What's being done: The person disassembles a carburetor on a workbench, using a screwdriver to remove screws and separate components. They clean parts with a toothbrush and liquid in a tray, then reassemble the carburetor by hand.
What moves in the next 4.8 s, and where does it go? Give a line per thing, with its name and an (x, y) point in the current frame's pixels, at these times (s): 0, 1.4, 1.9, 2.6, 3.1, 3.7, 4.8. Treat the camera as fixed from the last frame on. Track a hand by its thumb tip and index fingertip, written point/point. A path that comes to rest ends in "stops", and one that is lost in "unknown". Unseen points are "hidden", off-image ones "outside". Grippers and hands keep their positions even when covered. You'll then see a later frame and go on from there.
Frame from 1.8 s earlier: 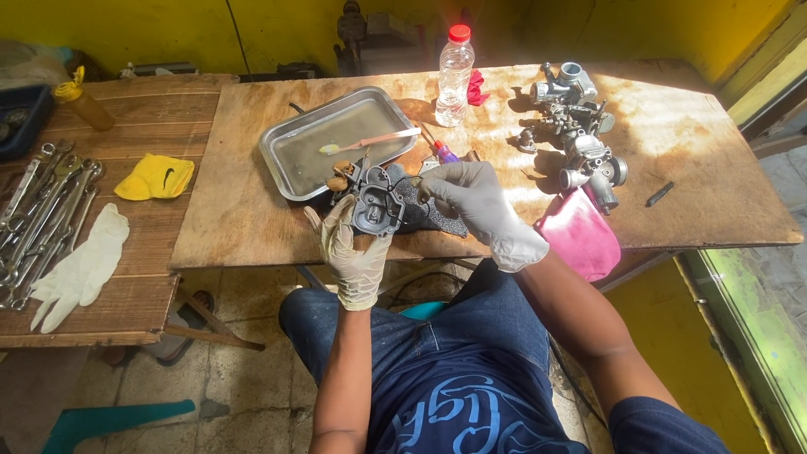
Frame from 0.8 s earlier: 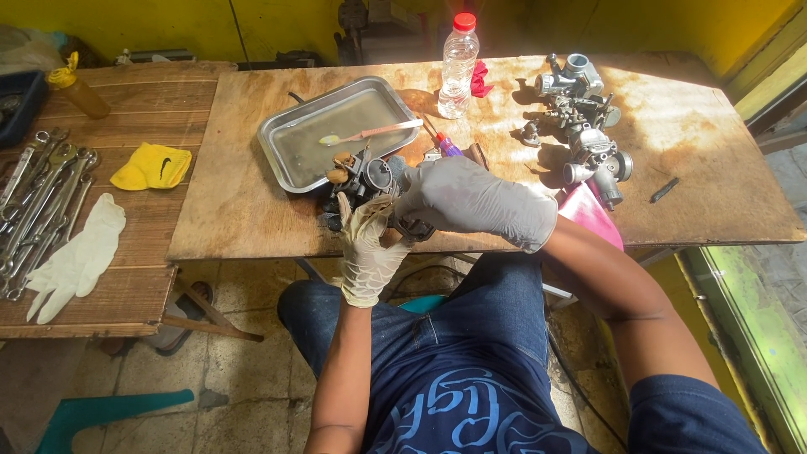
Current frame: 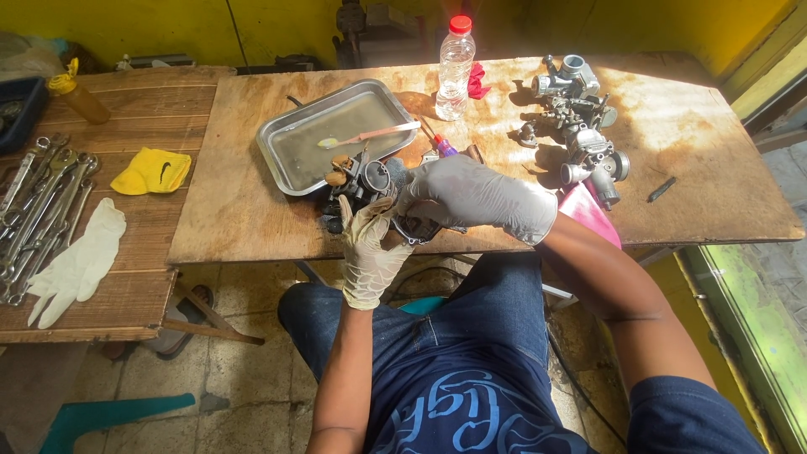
left hand: (414, 217)/(400, 201) (423, 227)/(405, 210) (424, 230)/(407, 211) (422, 225)/(405, 207) (415, 225)/(405, 207) (416, 227)/(404, 206) (430, 251)/(417, 212)
right hand: (410, 217)/(403, 197) (429, 192)/(430, 182) (418, 210)/(422, 201) (419, 229)/(420, 199) (418, 237)/(415, 206) (423, 238)/(420, 208) (424, 248)/(424, 190)

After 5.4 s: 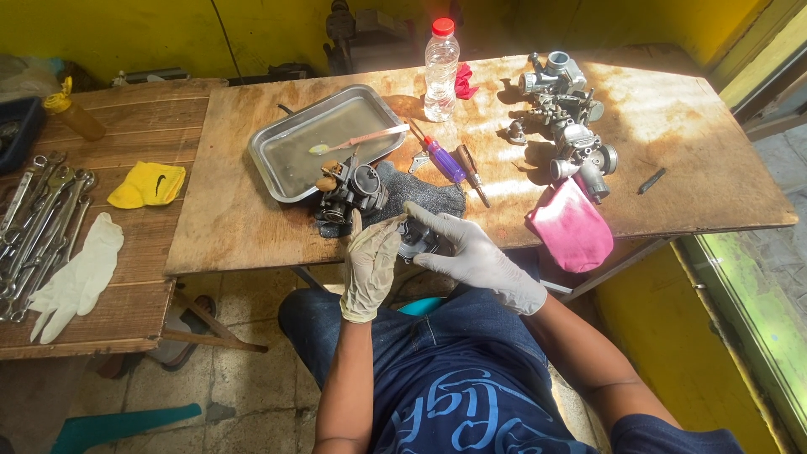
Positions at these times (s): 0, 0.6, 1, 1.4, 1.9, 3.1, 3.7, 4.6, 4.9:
left hand: (409, 234)/(405, 217) (402, 234)/(404, 228) (401, 231)/(403, 231) (392, 230)/(395, 231) (402, 232)/(403, 233) (397, 235)/(395, 233) (403, 235)/(403, 233) (399, 232)/(398, 232) (396, 232)/(397, 232)
right hand: (410, 263)/(406, 205) (414, 265)/(407, 210) (407, 266)/(402, 204) (425, 233)/(417, 206) (423, 236)/(419, 218) (427, 239)/(420, 220) (430, 229)/(422, 220) (431, 241)/(428, 221) (430, 240)/(426, 223)

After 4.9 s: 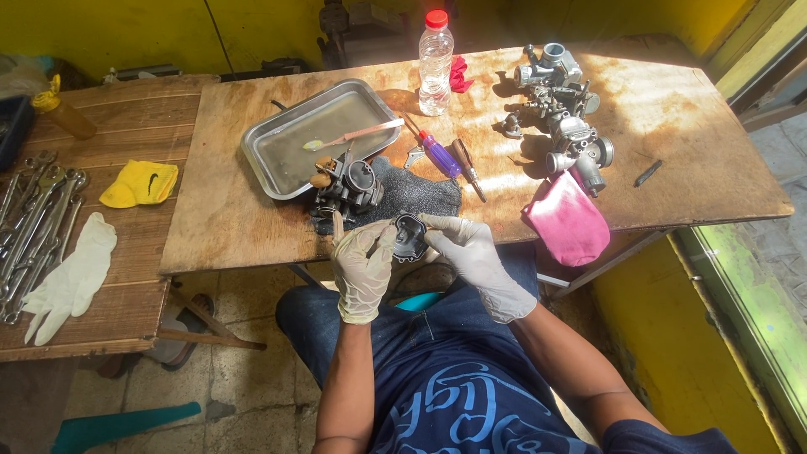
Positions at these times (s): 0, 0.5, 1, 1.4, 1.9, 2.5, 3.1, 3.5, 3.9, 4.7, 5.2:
metal carburetor float bowl: (407, 237) (409, 236) (415, 222) (416, 223) (414, 225) (413, 227) (421, 223) (418, 227) (411, 233) (414, 230) (430, 220)
left hand: (392, 228)/(393, 228) (396, 229)/(395, 226) (402, 235)/(397, 211) (408, 240)/(400, 213) (415, 246)/(398, 213) (419, 244)/(396, 215) (412, 240)/(400, 215) (404, 237)/(397, 218) (393, 234)/(392, 215) (396, 228)/(400, 210) (311, 215)/(301, 192)
right hand: (427, 236)/(423, 218) (426, 236)/(424, 216) (436, 221)/(437, 203) (434, 228)/(439, 206) (431, 227)/(437, 204) (418, 243)/(427, 201) (423, 243)/(432, 196) (425, 248)/(431, 205) (428, 222)/(420, 214) (436, 219)/(418, 209) (453, 213)/(435, 203)

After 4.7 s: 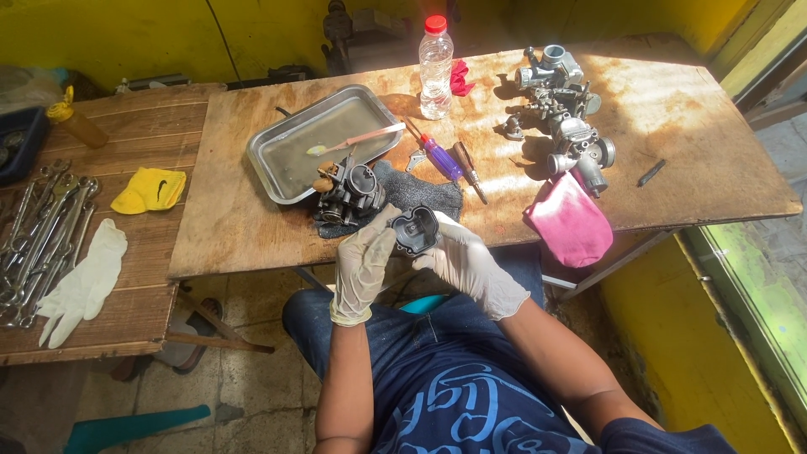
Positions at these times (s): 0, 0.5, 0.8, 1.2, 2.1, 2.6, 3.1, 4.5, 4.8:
metal carburetor float bowl: (415, 232) (431, 222) (439, 216) (444, 208) (420, 163) (401, 161) (397, 161) (357, 174) (357, 174)
carburetor body with tan floats: (349, 189) (349, 189) (348, 188) (352, 188) (373, 191) (372, 190) (372, 190) (360, 203) (361, 203)
left hand: (396, 230)/(400, 212) (313, 218)/(302, 196) (337, 196)/(307, 175) (352, 197)/(316, 169) (383, 203)/(348, 163) (386, 204)/(349, 165) (387, 206)/(349, 167) (389, 210)/(321, 163) (387, 208)/(322, 161)
right hand: (436, 221)/(418, 212) (454, 215)/(435, 205) (464, 212)/(447, 198) (464, 207)/(450, 185) (433, 169)/(438, 146) (407, 175)/(418, 144) (399, 180)/(410, 149) (358, 193)/(331, 167) (361, 187)/(334, 159)

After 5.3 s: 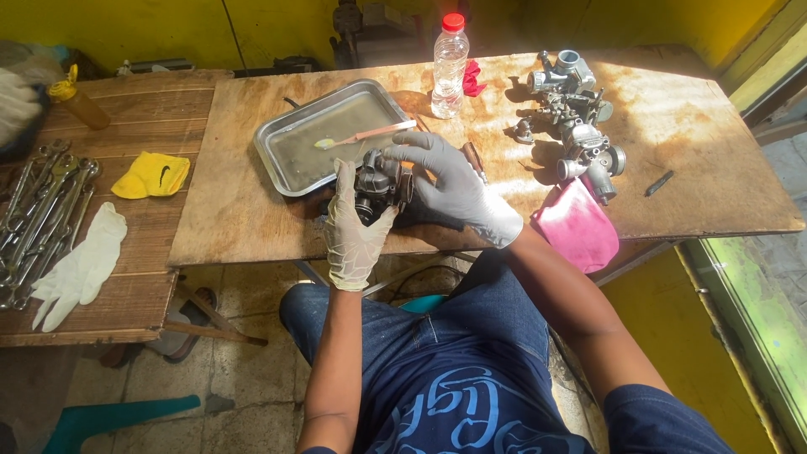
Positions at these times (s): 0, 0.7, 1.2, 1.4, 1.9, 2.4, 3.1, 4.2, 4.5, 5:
metal carburetor float bowl: (375, 174) (378, 170) (385, 173) (385, 173) (381, 179) (383, 181) (385, 182) (365, 190) stops
carburetor body with tan floats: (376, 197) (384, 196) (384, 200) (381, 200) (387, 199) (391, 200) (391, 201) (375, 198) stops
left hand: (399, 205)/(343, 154) (378, 182)/(338, 145) (376, 174)/(361, 143) (375, 175)/(368, 143) (367, 179)/(369, 151) (367, 177)/(374, 153) (369, 182)/(373, 156) (356, 202)/(349, 165) (359, 204)/(347, 165) (364, 210)/(353, 173)
right hand: (418, 167)/(381, 152) (404, 200)/(387, 169) (382, 210)/(372, 174) (379, 212)/(370, 173) (403, 208)/(399, 183) (446, 186)/(440, 163) (500, 156)/(488, 139) (397, 127)/(378, 122) (386, 128)/(378, 128) (375, 138)/(375, 140)

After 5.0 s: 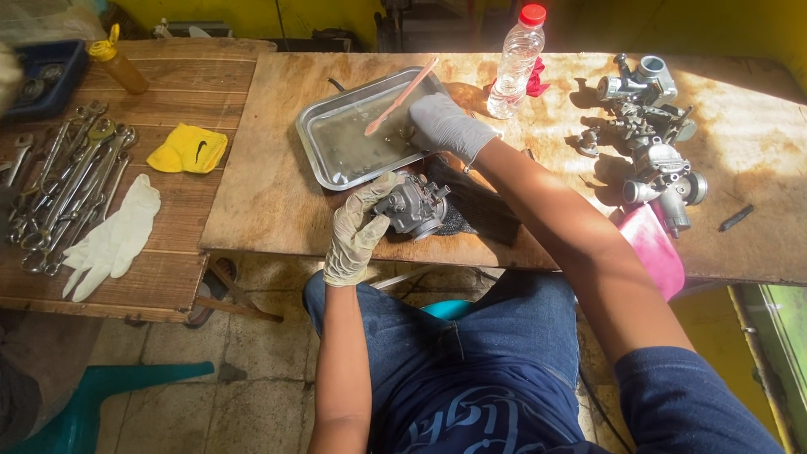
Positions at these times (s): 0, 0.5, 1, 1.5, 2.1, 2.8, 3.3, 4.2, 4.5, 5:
metal carburetor float bowl: (407, 204) (406, 204) (406, 201) (407, 201) (406, 200) (426, 210) (428, 213) (427, 225) (419, 225) (413, 229)
carburetor body with tan floats: (419, 214) (416, 212) (418, 210) (418, 209) (417, 210) (432, 225) (434, 228) (436, 234) (428, 233) (421, 235)
small metal screw: hidden hidden hidden hidden (424, 123) (451, 207) (450, 207) hidden hidden hidden
left hand: (403, 221)/(395, 180) (387, 216)/(389, 180) (388, 216)/(388, 180) (397, 216)/(396, 178) (400, 211)/(402, 178) (414, 210)/(422, 180) (417, 209)/(426, 180) (415, 238)/(414, 202) (407, 245)/(402, 210) (401, 253)/(391, 214)
right hand: (416, 136)/(415, 137) (431, 117)/(426, 122) (435, 103)/(438, 116) (416, 135)/(420, 128) (424, 134)/(419, 125) (451, 205)/(452, 199) (452, 214)/(447, 214) (437, 144)/(424, 137) (414, 135)/(407, 133) (372, 165)/(365, 162)

